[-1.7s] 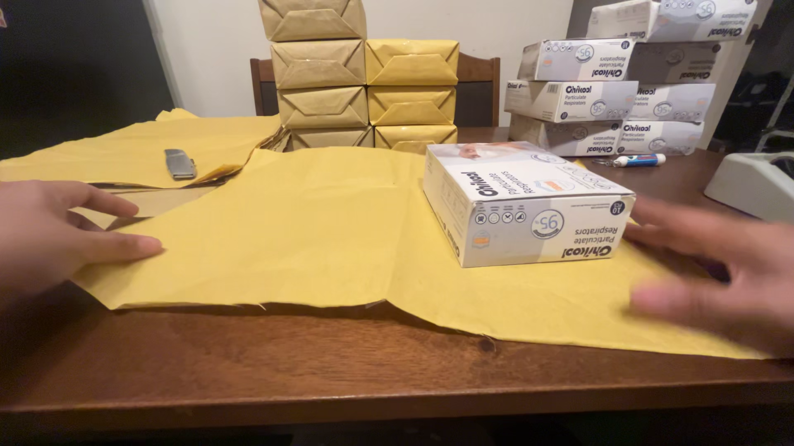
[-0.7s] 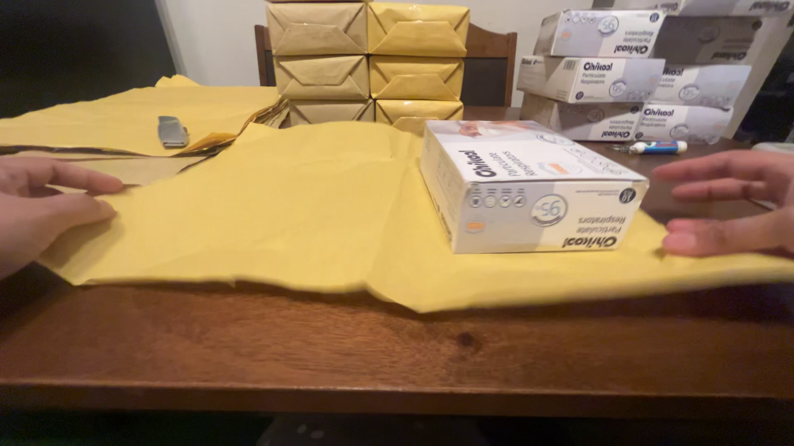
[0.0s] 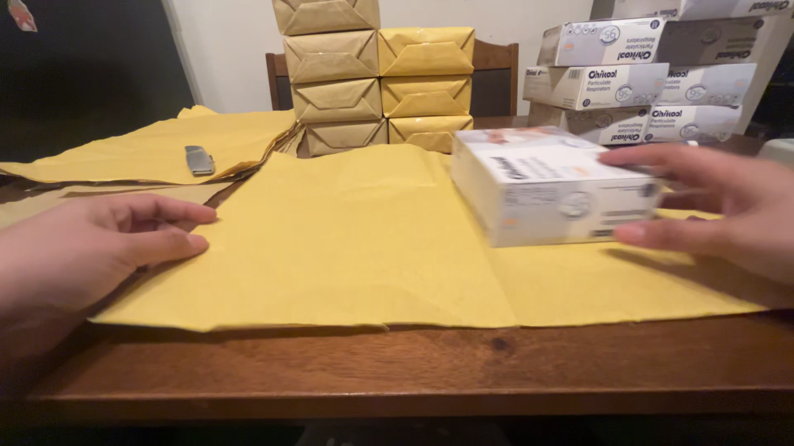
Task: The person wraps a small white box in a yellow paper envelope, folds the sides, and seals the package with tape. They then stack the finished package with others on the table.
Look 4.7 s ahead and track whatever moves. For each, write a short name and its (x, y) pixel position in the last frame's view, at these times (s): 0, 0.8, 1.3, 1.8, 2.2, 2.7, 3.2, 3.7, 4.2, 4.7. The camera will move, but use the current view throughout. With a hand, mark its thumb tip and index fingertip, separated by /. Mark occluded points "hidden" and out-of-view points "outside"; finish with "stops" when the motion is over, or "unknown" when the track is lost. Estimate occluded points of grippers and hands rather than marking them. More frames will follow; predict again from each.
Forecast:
yellow wrapping paper sheet: (428, 248) (358, 255) (432, 279) (440, 285) (440, 258) (448, 243) (456, 244) (455, 242) (466, 235) (504, 214)
white respirator box: (552, 186) (458, 196) (466, 191) (463, 201) (496, 223) (500, 235) (509, 245) (505, 250) (509, 251) (517, 244)
left hand: (199, 242)/(203, 233) (163, 208)/(176, 197) outside/(347, 15) (452, 114)/(448, 140) (460, 149)/(456, 131) (487, 185)/(485, 155) (502, 193)/(492, 155) (509, 196)/(494, 158) (511, 193)/(498, 165) (494, 278)/(467, 125)
right hand: (611, 232)/(611, 165) (531, 255)/(518, 180) (538, 258)/(524, 172) (534, 263)/(530, 170) (544, 272)/(547, 202) (549, 243)/(549, 184) (548, 243)/(538, 169) (541, 249)/(530, 161) (541, 250)/(524, 182) (539, 235)/(530, 177)

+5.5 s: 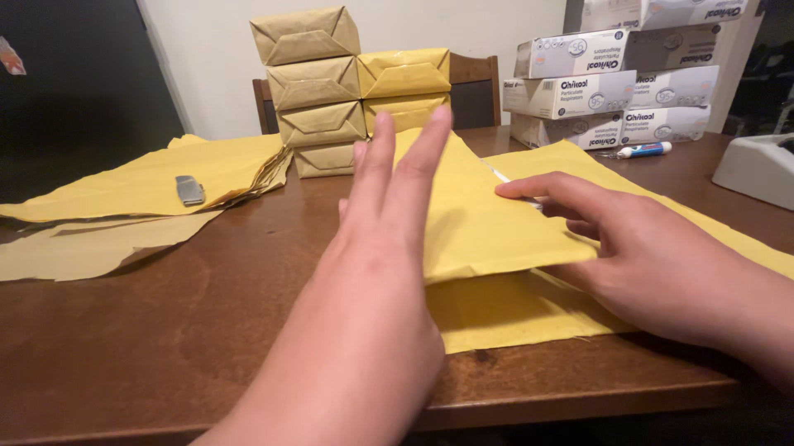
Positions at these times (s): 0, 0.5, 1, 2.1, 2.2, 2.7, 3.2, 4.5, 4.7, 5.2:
yellow wrapping paper sheet: (484, 235) (476, 237) (466, 236) (451, 235) (453, 236) (467, 231) (495, 231) (477, 228) (482, 227) (466, 226)
white respirator box: (503, 264) (508, 267) (500, 267) (471, 269) stops
left hand: (384, 294)/(443, 104) (549, 144)/(534, 75) (475, 159)/(479, 170) (466, 178)/(472, 173) (466, 178)/(472, 176) (467, 179)/(471, 177) (467, 181)/(469, 178) (417, 156)/(444, 155) (403, 123)/(403, 110) (350, 132)/(330, 137)
right hand: (581, 261)/(503, 191) (541, 254)/(511, 191) (542, 252)/(513, 197) (530, 264)/(542, 222) (578, 246)/(582, 207) (672, 231)/(676, 183) (689, 124)/(676, 84) (416, 169)/(404, 157) (408, 171)/(393, 161) (392, 175)/(372, 165)

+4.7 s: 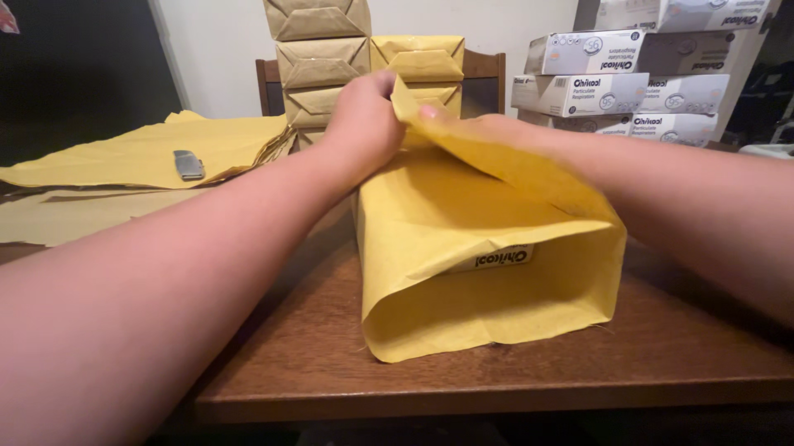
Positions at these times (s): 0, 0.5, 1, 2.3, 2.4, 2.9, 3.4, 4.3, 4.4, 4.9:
yellow wrapping paper sheet: (484, 217) (467, 215) (463, 213) (494, 205) (495, 207) (505, 200) (501, 198) (517, 195) (519, 195) (503, 201)
left hand: (410, 105)/(410, 91) (354, 111)/(333, 115) (313, 133)/(349, 85) (476, 200)/(441, 180) (471, 200)/(441, 182) (472, 198)/(448, 188) (471, 195)/(456, 187) (521, 181)/(508, 164) (517, 180)/(514, 166) (517, 176)/(510, 171)
right hand: (413, 154)/(397, 144) (397, 156)/(375, 146) (375, 168)/(370, 142) (559, 195)/(550, 173) (559, 196)/(549, 177) (583, 200)/(566, 175) (536, 208)/(531, 170) (575, 162)/(561, 154) (569, 164)/(559, 153) (533, 178)/(532, 164)

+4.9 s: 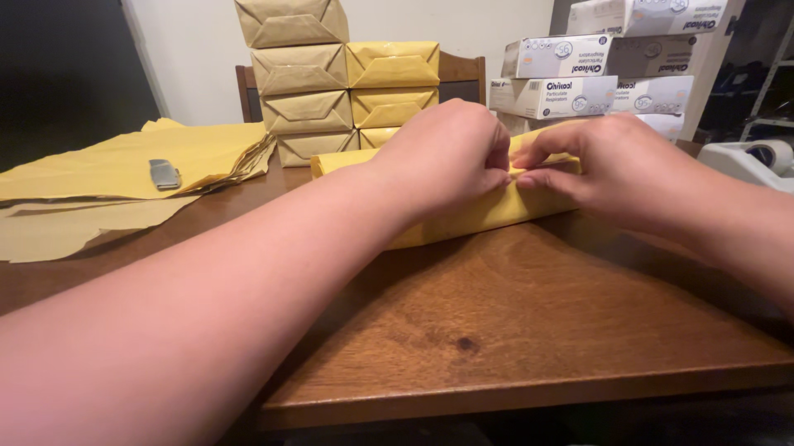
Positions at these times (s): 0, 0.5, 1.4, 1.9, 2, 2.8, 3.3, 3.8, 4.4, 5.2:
gray tape dispenser: (751, 165) (751, 165) (751, 165) (751, 165) (751, 165) (751, 165) (751, 165) (736, 180) (685, 179) (690, 179)
left hand: (498, 179)/(492, 174) (495, 192)/(479, 177) stops
right hand: (515, 180)/(513, 166) (536, 182)/(529, 168) (532, 189)/(536, 171) (534, 188)/(530, 162) (533, 193)/(523, 162) (525, 192)/(531, 168) (671, 100)/(668, 96) (721, 189)/(751, 152) (727, 154)/(738, 173) (743, 146)/(743, 161)

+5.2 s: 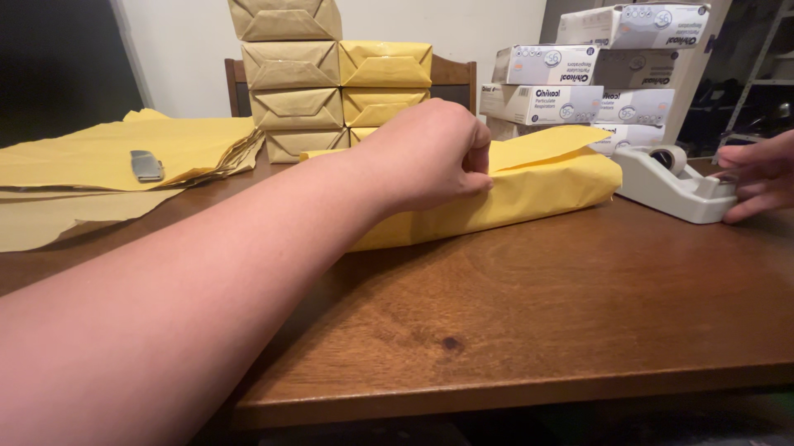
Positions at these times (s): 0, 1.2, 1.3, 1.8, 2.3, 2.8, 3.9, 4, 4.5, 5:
yellow wrapping paper sheet: (490, 201) (490, 199) (491, 200) (492, 200) (487, 200) (490, 200) (479, 198) (472, 199) (453, 199) (460, 193)
piece of clear tape: hidden (724, 170) (729, 169) (732, 172) (735, 183) (737, 185) hidden hidden (482, 148) (474, 153)
left hand: (480, 182)/(468, 176) (481, 179)/(467, 173) (482, 180)/(469, 174) (482, 182)/(468, 176) (479, 182)/(466, 176) (482, 182)/(468, 175) (476, 185)/(469, 171) (474, 188)/(468, 171) (461, 188)/(456, 175) (451, 178)/(435, 182)
right hand: (722, 155)/(721, 170) (735, 159)/(720, 183) (723, 162)/(716, 187) (731, 172)/(706, 174) (727, 179)/(716, 175) (741, 180)/(741, 174) (617, 125)/(616, 119) (568, 117)/(566, 111) (497, 153)/(483, 142) (489, 167)/(482, 154)

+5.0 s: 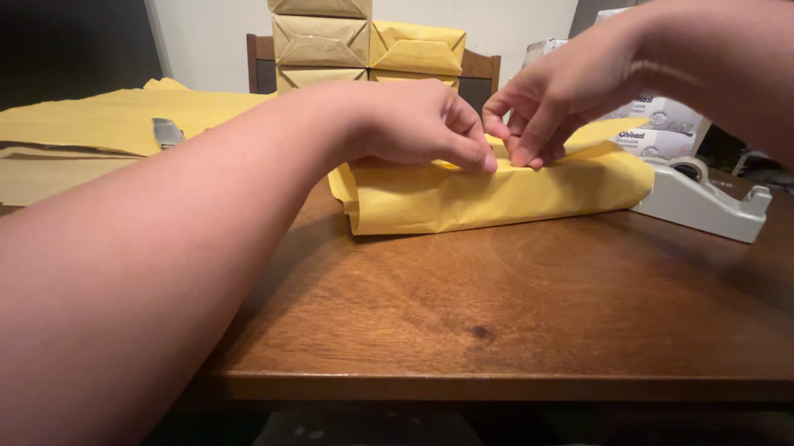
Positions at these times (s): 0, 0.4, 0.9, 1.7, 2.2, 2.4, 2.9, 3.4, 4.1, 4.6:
yellow wrapping paper sheet: (490, 188) (493, 191) (490, 188) (440, 186) (485, 182) (543, 194) (555, 188) (553, 186) (556, 180) (549, 181)
white respirator box: hidden hidden hidden (377, 197) (480, 219) (590, 227) (598, 222) hidden hidden hidden
gray tape dispenser: (695, 201) (695, 201) (695, 201) (695, 201) (691, 193) (690, 190) (756, 187) stops
left hand: (486, 172)/(467, 176) (487, 175)/(472, 176) (489, 178)/(473, 177) (378, 90)/(383, 117) (400, 209)/(446, 140) (471, 228)/(486, 145) (494, 242)/(513, 144) (507, 237)/(517, 148) (529, 215)/(520, 154) (503, 242)/(526, 157)
right hand: (521, 164)/(514, 151) (523, 167)/(510, 159) (519, 167)/(546, 155) (590, 181)/(563, 166) (650, 202)/(639, 179) (669, 198)/(660, 181) (673, 238)/(652, 222) (669, 242)/(649, 224) (578, 278)/(535, 242) (547, 269)/(545, 239)

